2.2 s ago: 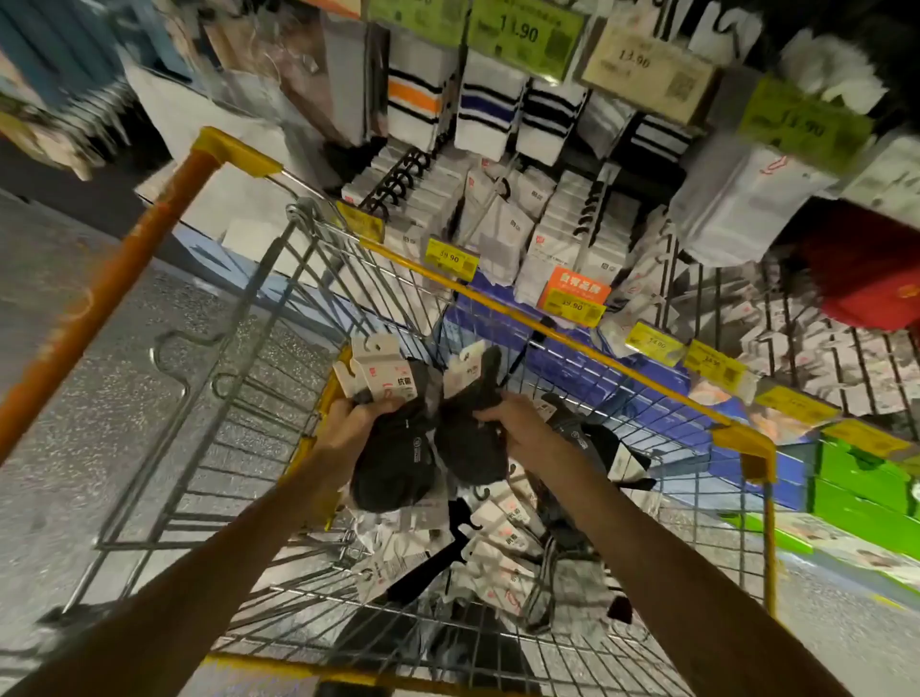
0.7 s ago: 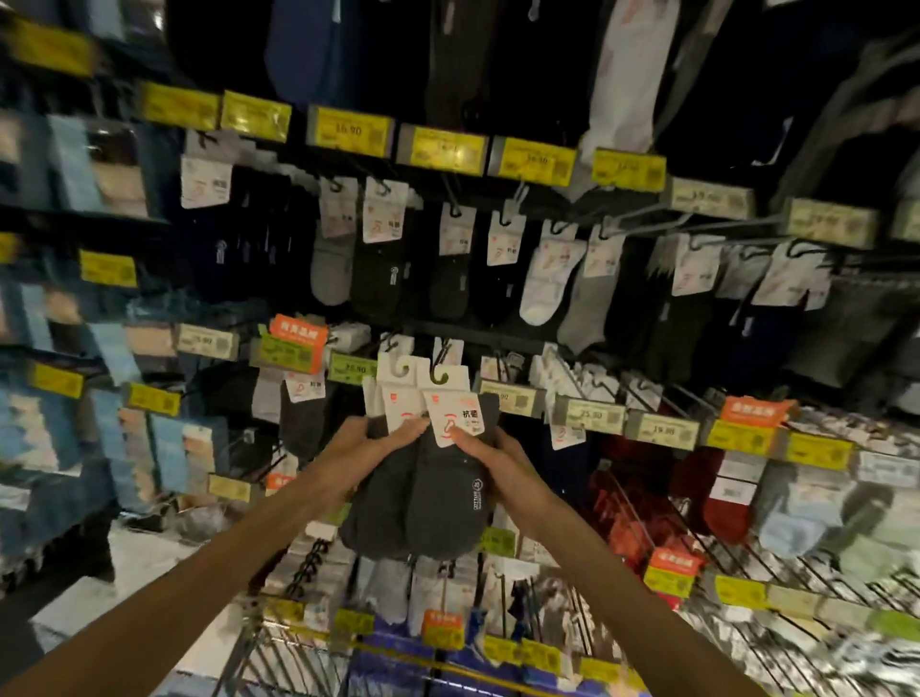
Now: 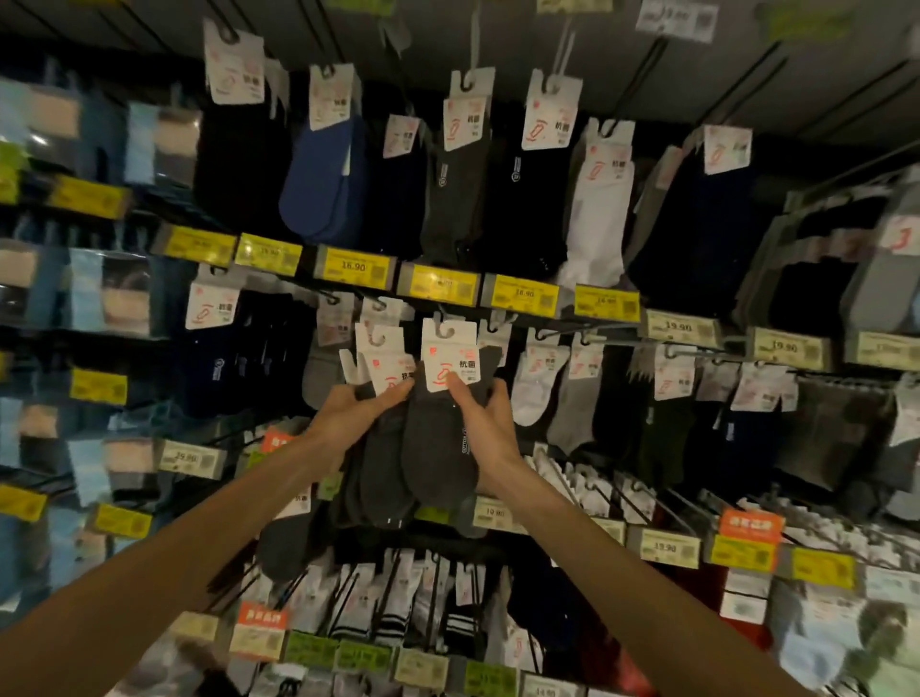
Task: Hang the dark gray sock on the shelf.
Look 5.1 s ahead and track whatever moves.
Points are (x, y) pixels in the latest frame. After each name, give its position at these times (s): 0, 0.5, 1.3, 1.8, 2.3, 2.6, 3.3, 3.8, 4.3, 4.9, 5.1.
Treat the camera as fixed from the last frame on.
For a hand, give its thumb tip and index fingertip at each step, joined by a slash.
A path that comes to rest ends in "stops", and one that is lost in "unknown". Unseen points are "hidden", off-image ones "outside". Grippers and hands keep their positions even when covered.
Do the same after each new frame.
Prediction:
dark gray ankle sock: (443, 424) (441, 394) (422, 388) (429, 367) hidden hidden hidden hidden hidden hidden hidden
dark gray ankle sock: (384, 438) (380, 417) (367, 404) (356, 421) (393, 447) (425, 420) (426, 396) (433, 387) (436, 364) hidden hidden
dark gray ankle sock: (355, 453) (350, 437) (334, 415) (346, 419) (358, 423) (366, 426) (363, 421) (365, 401) (389, 415) (429, 405) (429, 396)
left hand: (412, 382)/(408, 383) (410, 367)/(406, 370) (392, 359)/(388, 358) (375, 373)/(373, 375) (413, 380)/(416, 394) (410, 359)/(417, 381) (404, 343)/(407, 364) (373, 365)/(377, 356) (394, 376)/(385, 333) (431, 349)/(416, 305) (429, 339)/(423, 324)
right hand: (448, 375)/(462, 373) (441, 352)/(453, 347) (434, 341)/(445, 336) (438, 368)/(462, 353) (416, 398)/(429, 385) (446, 372)/(457, 364) (439, 342)/(456, 338) (444, 342)/(469, 343) (446, 371)/(455, 373) (447, 348)/(452, 337) (446, 342)/(453, 332)

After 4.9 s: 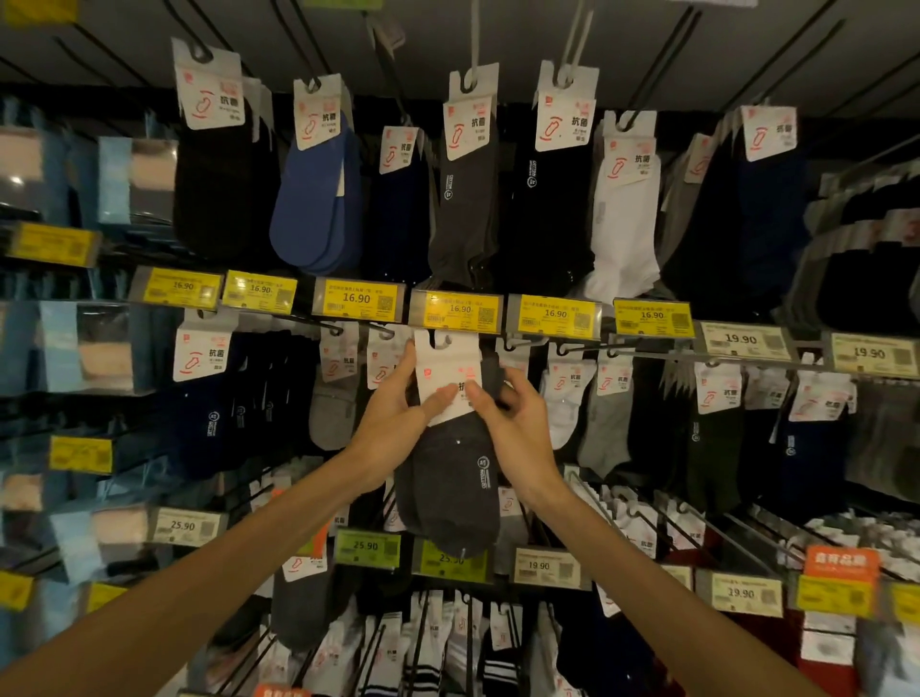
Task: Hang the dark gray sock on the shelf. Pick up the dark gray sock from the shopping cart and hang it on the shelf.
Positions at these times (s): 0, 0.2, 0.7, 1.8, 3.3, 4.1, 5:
dark gray ankle sock: (456, 453) (454, 442) (453, 437) (460, 408) stops
left hand: (453, 387)/(431, 337) (449, 375)/(440, 357) (443, 374)/(434, 368) (429, 414)/(444, 389) outside outside outside
right hand: (471, 385)/(475, 371) (470, 378)/(476, 365) (470, 367)/(483, 361) (451, 417)/(452, 381) outside outside outside

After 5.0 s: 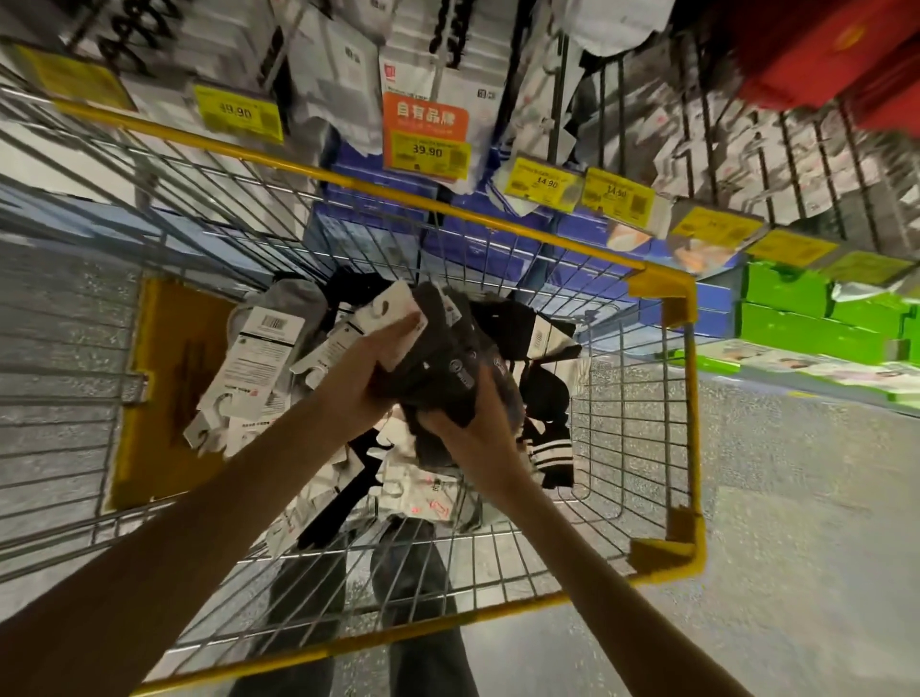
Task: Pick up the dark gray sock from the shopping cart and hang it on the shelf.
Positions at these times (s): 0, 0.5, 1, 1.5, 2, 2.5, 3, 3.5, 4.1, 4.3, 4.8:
dark gray ankle sock: hidden hidden hidden (456, 368) (460, 366) (448, 330) outside hidden hidden hidden hidden
dark gray ankle sock: hidden (445, 359) (430, 368) (356, 429) (367, 410) (350, 400) (170, 131) hidden hidden hidden hidden
dark gray ankle sock: (428, 356) (360, 411) (351, 423) hidden hidden hidden hidden hidden hidden hidden hidden
left hand: (412, 318)/(431, 316) (348, 380)/(302, 353) (342, 394)/(349, 381) (346, 385)/(344, 373) (354, 364)/(342, 352) (335, 343)/(323, 332) outside unknown
right hand: (424, 417)/(443, 373) (419, 360)/(466, 321) (436, 387)/(446, 353) (371, 435)/(365, 407) (442, 353)/(489, 328) (461, 334)/(472, 322) outside unknown

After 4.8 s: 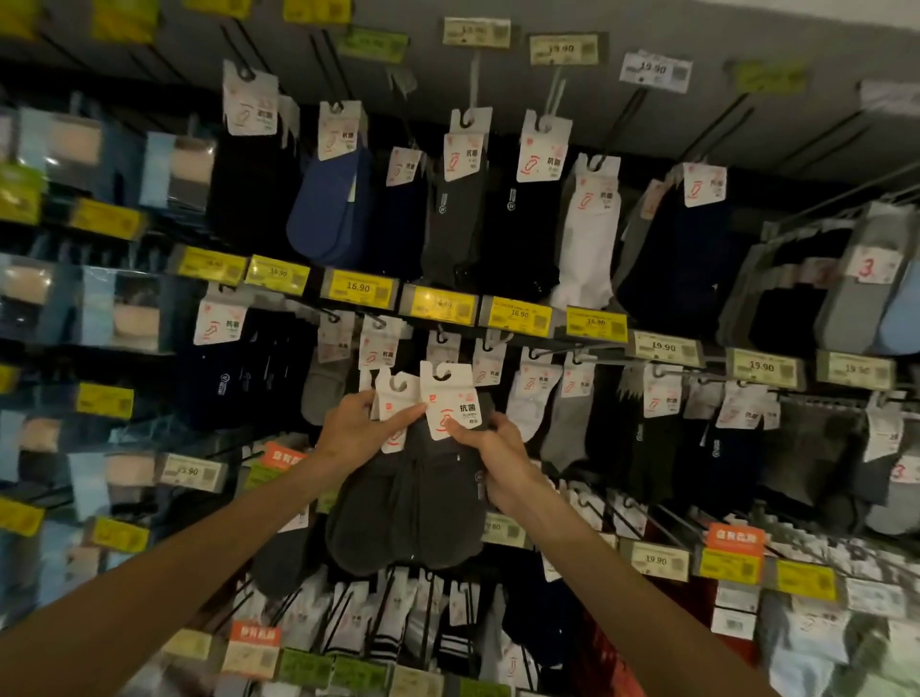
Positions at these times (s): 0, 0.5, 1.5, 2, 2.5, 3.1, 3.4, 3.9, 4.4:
dark gray ankle sock: (450, 467) (412, 447) (423, 403) (427, 394) (431, 377) hidden hidden hidden hidden
dark gray ankle sock: (382, 477) (340, 451) (340, 424) (324, 426) (370, 434) (426, 427) (439, 408) (431, 401) (434, 399)
dark gray ankle sock: hidden hidden hidden hidden hidden (370, 435) (379, 418) (373, 410) (364, 410)
left hand: (424, 405)/(409, 401) (388, 390)/(375, 381) (382, 370)/(366, 356) (357, 368)/(346, 357) (384, 352)/(383, 363) (398, 368)/(391, 378) (402, 367)/(403, 359) (397, 361)/(390, 350) (376, 377)/(375, 361)
right hand: (442, 426)/(463, 413) (416, 393)/(429, 391) (433, 351)/(445, 356) (440, 356)/(447, 379) (402, 381)/(407, 395) (435, 385)/(460, 381) (439, 361)/(462, 354) (442, 351)/(463, 351) (446, 350)/(463, 357)

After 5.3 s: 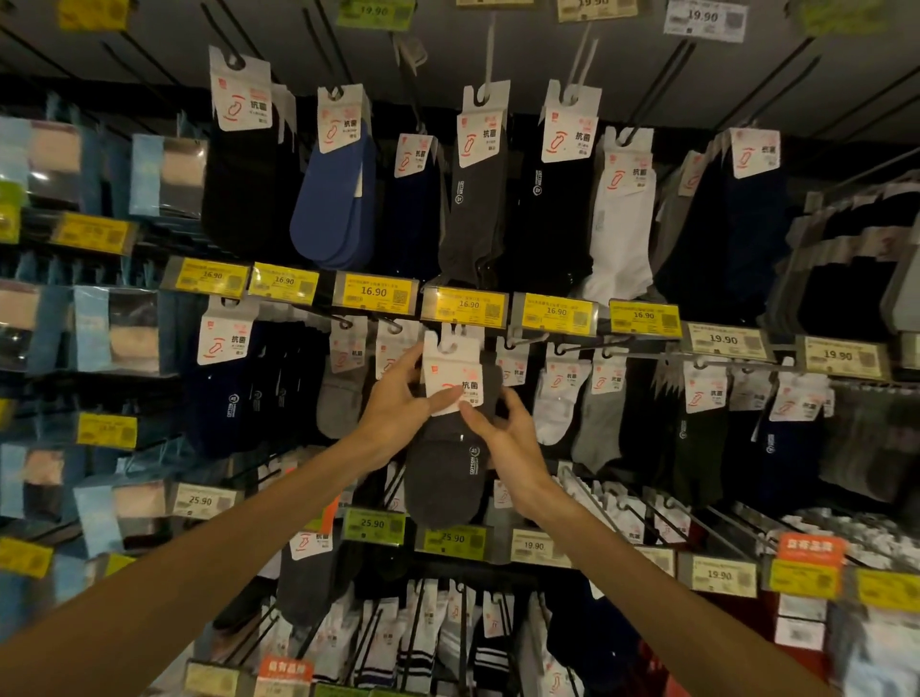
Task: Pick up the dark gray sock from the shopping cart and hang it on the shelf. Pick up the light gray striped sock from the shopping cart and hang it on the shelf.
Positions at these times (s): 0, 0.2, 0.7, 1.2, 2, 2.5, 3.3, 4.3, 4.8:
dark gray ankle sock: (448, 431) (463, 408) (455, 407) (457, 393) (458, 391) (460, 390) hidden hidden hidden
left hand: (458, 390)/(444, 345) (456, 371)/(448, 348) (441, 365)/(432, 339) (444, 410)/(461, 362) (448, 399)/(464, 359) (452, 450)/(460, 401) outside outside outside
right hand: (463, 405)/(474, 384) (473, 375)/(491, 354) (467, 367)/(485, 356) (462, 419)/(466, 365) (475, 402)/(467, 360) (463, 457)/(464, 399) outside outside outside

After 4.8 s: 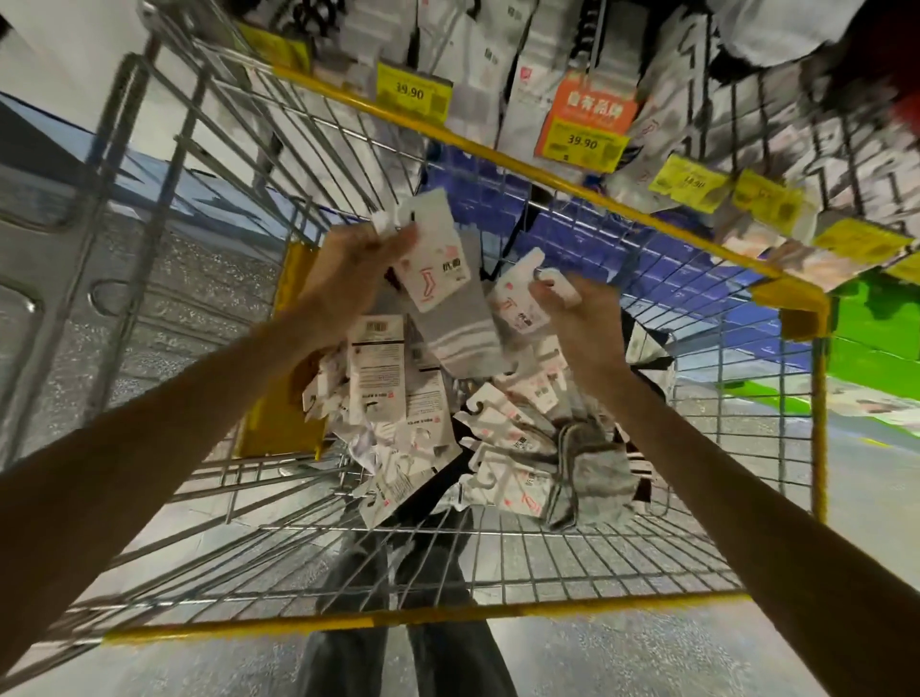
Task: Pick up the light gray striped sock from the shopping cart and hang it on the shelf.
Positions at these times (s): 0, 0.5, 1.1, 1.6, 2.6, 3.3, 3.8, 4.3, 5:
light gray striped sock: (446, 290) (423, 382) (408, 408) (290, 413) (313, 295) (511, 342) (455, 248) (392, 144) (396, 129)
light gray striped sock: (532, 309) (554, 397) (459, 408) (341, 391) (383, 283) (554, 300) (498, 231) (456, 120) (461, 110)
light gray striped sock: hidden hidden hidden (378, 321) (498, 339) (613, 391) (555, 299) outside outside
left hand: (412, 232)/(415, 259) (419, 271)/(389, 266) (454, 321)/(450, 331) (324, 312)/(315, 309) (377, 174)/(366, 186) (610, 210)/(618, 219) (570, 172)/(568, 157) outside/(461, 20) outside/(456, 12)
right hand: (534, 281)/(531, 293) (578, 256)/(574, 250) (461, 288)/(466, 283) (388, 387)/(372, 369) (560, 204)/(553, 212) (654, 251)/(665, 272) (586, 214)/(595, 227) outside outside

